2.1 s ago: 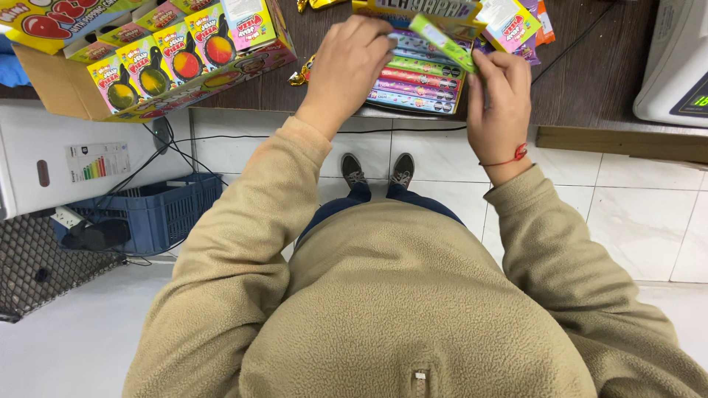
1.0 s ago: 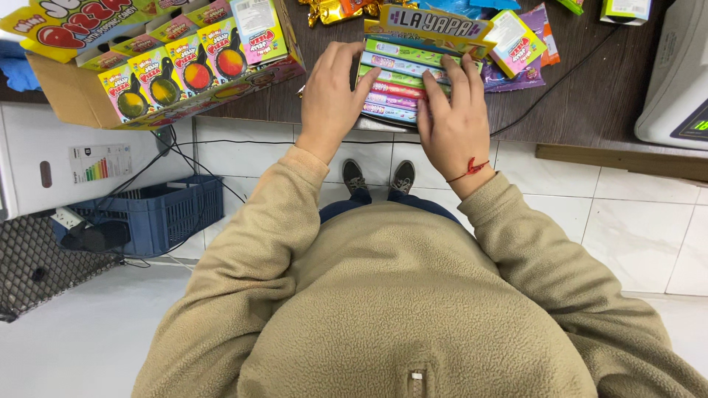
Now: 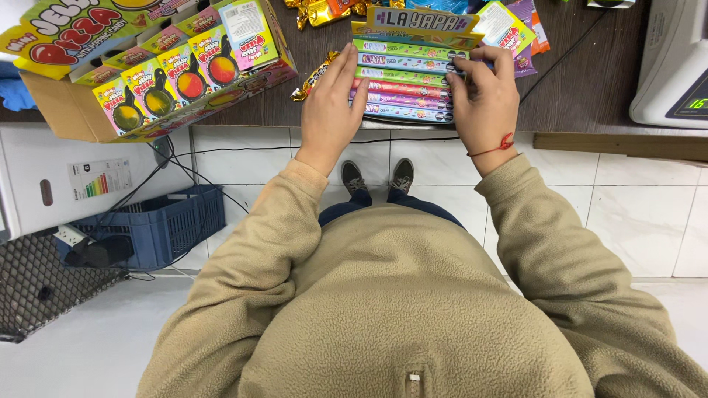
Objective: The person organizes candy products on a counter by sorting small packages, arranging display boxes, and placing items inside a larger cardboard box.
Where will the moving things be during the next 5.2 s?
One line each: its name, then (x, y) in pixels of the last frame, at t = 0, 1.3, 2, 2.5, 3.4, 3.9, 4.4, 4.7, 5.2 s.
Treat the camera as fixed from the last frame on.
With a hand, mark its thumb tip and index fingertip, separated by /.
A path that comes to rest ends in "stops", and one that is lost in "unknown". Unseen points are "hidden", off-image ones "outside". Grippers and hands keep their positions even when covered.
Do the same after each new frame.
green candy stick pack: (409, 50) outside hidden hidden hidden hidden hidden hidden hidden
La Yapa candy display box: (407, 72) outside outside outside outside hidden hidden hidden hidden
small Jelly Pizza candy box: (503, 30) (503, 30) (503, 30) (503, 30) (503, 30) (503, 30) (503, 30) (488, 35) (497, 4)
left hand: (365, 82)/(355, 49) outside outside outside outside (278, 31)/(285, 6) (343, 94)/(344, 56) (342, 65)/(369, 20) (370, 42)/(400, 6)
right hand: (454, 74)/(458, 63) outside outside outside outside outside (448, 58)/(444, 31) (477, 65)/(499, 15) (494, 18)/outside

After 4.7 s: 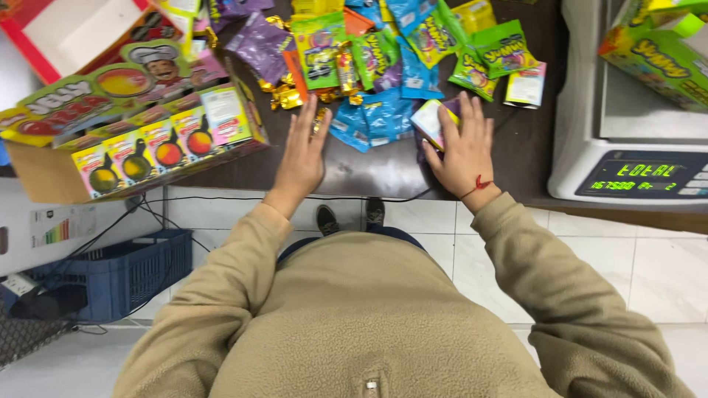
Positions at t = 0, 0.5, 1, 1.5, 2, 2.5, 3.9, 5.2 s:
small Jelly Pizza candy box: (433, 122) (440, 98) (505, 80) (304, 136) (152, 145) (179, 135) (186, 119) (186, 119)
small Jelly Pizza candy box: (525, 85) (525, 85) (525, 85) (525, 85) (525, 85) (525, 85) (525, 85) (208, 123)
left hand: (310, 140)/(332, 109) (335, 123)/(358, 99) (334, 126)/(363, 103) (268, 164)/(248, 133) (158, 165)/(118, 144) (152, 133)/(160, 127) (295, 148)/(286, 137) (123, 153)/(177, 134)
right hand: (425, 144)/(440, 108) (438, 107)/(446, 85) (530, 70)/(517, 72) (315, 141)/(308, 111) (177, 144)/(170, 103) (210, 142)/(198, 119) (435, 98)/(433, 81) (207, 109)/(190, 96)

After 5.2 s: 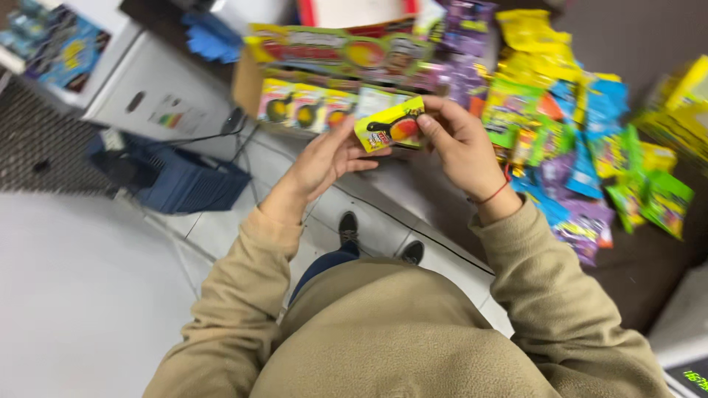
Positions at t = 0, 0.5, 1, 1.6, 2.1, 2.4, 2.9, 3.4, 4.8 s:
Jelly Pizza display box: (337, 88) (337, 88) (337, 88) (337, 88) (339, 91) (339, 89) (345, 85) (377, 86) (326, 112)
small Jelly Pizza candy box: (389, 124) (328, 95) (336, 108) stops
left hand: (350, 119)/(380, 124) (326, 104)/(310, 83) (328, 115)/(319, 98) (330, 121)/(323, 102) (377, 149)/(378, 120) (379, 149)/(380, 122) (395, 156)/(390, 112) (469, 199)/(499, 187) (371, 182)/(370, 179)
right hand: (422, 121)/(415, 103) (344, 87)/(332, 67) (392, 143)/(388, 113) (418, 147)/(432, 107) (405, 149)/(408, 115) (403, 147)/(404, 131) (453, 160)/(459, 134) (512, 168)/(553, 132) (428, 123)/(435, 77)

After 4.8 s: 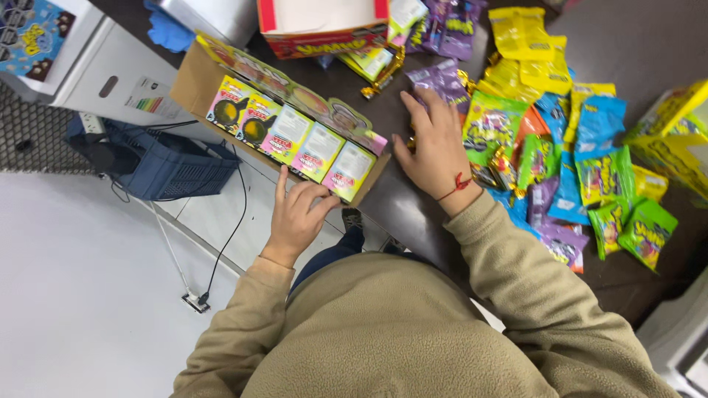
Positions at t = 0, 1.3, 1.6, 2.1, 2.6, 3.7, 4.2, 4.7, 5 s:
Jelly Pizza display box: (285, 127) (254, 111) (260, 117) (293, 114) (317, 107) (301, 123) (318, 120) (320, 120) (313, 117)
small Jelly Pizza candy box: hidden (367, 37) (364, 45) (416, 33) (267, 122) (291, 115) stops
small Jelly Pizza candy box: (406, 15) (406, 15) (406, 15) (406, 15) (406, 15) (406, 15) outside (419, 11) (347, 34)
left hand: (336, 200)/(334, 198) (294, 101)/(290, 84) (312, 148)/(302, 134) (353, 173)/(339, 166) (333, 182)/(322, 169) (290, 140)/(277, 116) (322, 157)/(307, 129) (321, 160)/(288, 126) (315, 162)/(251, 123)
right hand: (397, 141)/(403, 93) (373, 53)/(383, 21) (357, 67)/(373, 17) (452, 27)/(405, 37) (271, 162)/(256, 115) (321, 111)/(298, 78) (398, 28)/(412, 5) (412, 35)/(428, 5) (347, 88)/outside

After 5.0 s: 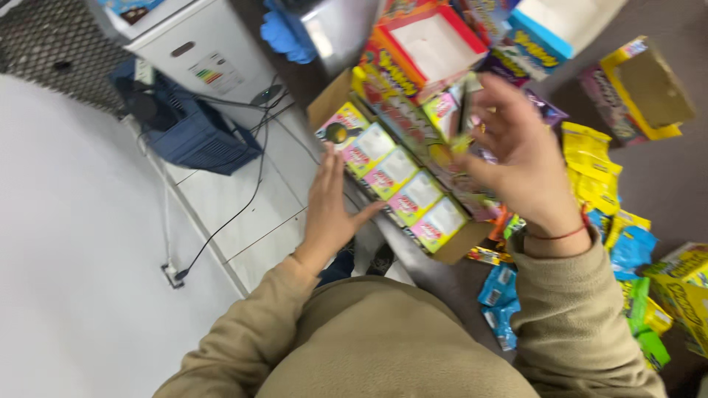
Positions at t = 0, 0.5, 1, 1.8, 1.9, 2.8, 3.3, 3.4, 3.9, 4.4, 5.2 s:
Jelly Pizza display box: (398, 166) (392, 151) (395, 150) (395, 165) (397, 166) (398, 166) (401, 170) (405, 171) (413, 157) (414, 156) (395, 177)
small Jelly Pizza candy box: (465, 113) (335, 129) (339, 124) (342, 127) (342, 127) (342, 127) (342, 127) (342, 127) hidden hidden hidden
small Jelly Pizza candy box: (470, 99) (470, 99) (470, 99) (470, 99) (470, 99) (518, 109) (412, 110) (367, 128) (346, 130) stops
left hand: (383, 204)/(340, 151) (379, 210)/(310, 151) (378, 212)/(325, 153) (378, 208)/(338, 155) (380, 206)/(339, 153) (386, 203)/(351, 155) (386, 211)/(345, 162) (386, 219)/(344, 164) (379, 222)/(344, 168) (380, 221)/(346, 166) (373, 218)/(348, 169)
right hand: (455, 162)/(478, 82) (354, 128)/(345, 119) (348, 159)/(333, 142) (512, 114)/(495, 72) (509, 122)/(502, 90) (560, 86)/(540, 113) (426, 116)/(444, 91) (383, 125)/(394, 107) (354, 131)/(365, 115) (366, 149)/(343, 120) (425, 150)/(449, 106)

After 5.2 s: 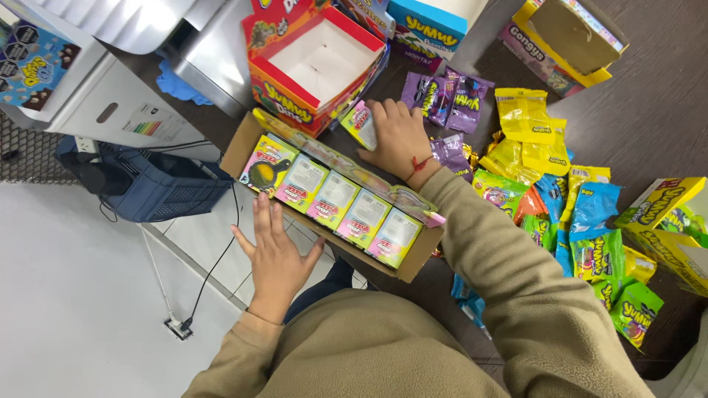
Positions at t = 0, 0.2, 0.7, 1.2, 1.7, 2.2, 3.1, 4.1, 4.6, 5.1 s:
Jelly Pizza display box: (332, 193) (332, 193) (328, 193) (331, 189) (341, 181) (344, 189) (337, 197) (450, 223) (505, 244) (546, 262)
small Jelly Pizza candy box: (363, 218) (363, 218) (363, 218) (363, 218) (363, 218) (363, 218) (363, 218) (495, 238) (562, 225) (597, 221)
small Jelly Pizza candy box: (332, 200) (332, 200) (332, 200) (332, 200) (332, 200) (332, 200) (332, 200) (444, 230) (519, 252) (569, 263)
small Jelly Pizza candy box: (267, 166) (267, 166) (267, 166) (267, 166) (267, 166) (267, 166) (267, 166) (340, 205) (433, 299) (507, 337)
small Jelly Pizza candy box: (361, 124) (368, 115) (463, 115) (298, 220) (295, 189) (295, 183) (301, 185) (393, 217) (476, 274) (539, 298)
left hand: (322, 240)/(277, 203) (319, 240)/(278, 203) (316, 239)/(281, 202) (310, 239)/(278, 199) (291, 242)/(275, 207) (286, 241)/(276, 209) (206, 151)/(250, 132) (253, 191)/(310, 156) (458, 226)/(477, 240) (514, 267)/(518, 222)
right hand: (359, 155)/(368, 105) (365, 142)/(375, 95) (483, 114)/(464, 104) (304, 231)/(324, 193) (307, 193)/(308, 169) (284, 220)/(287, 188) (411, 249)/(461, 235) (604, 252)/(609, 250) unknown

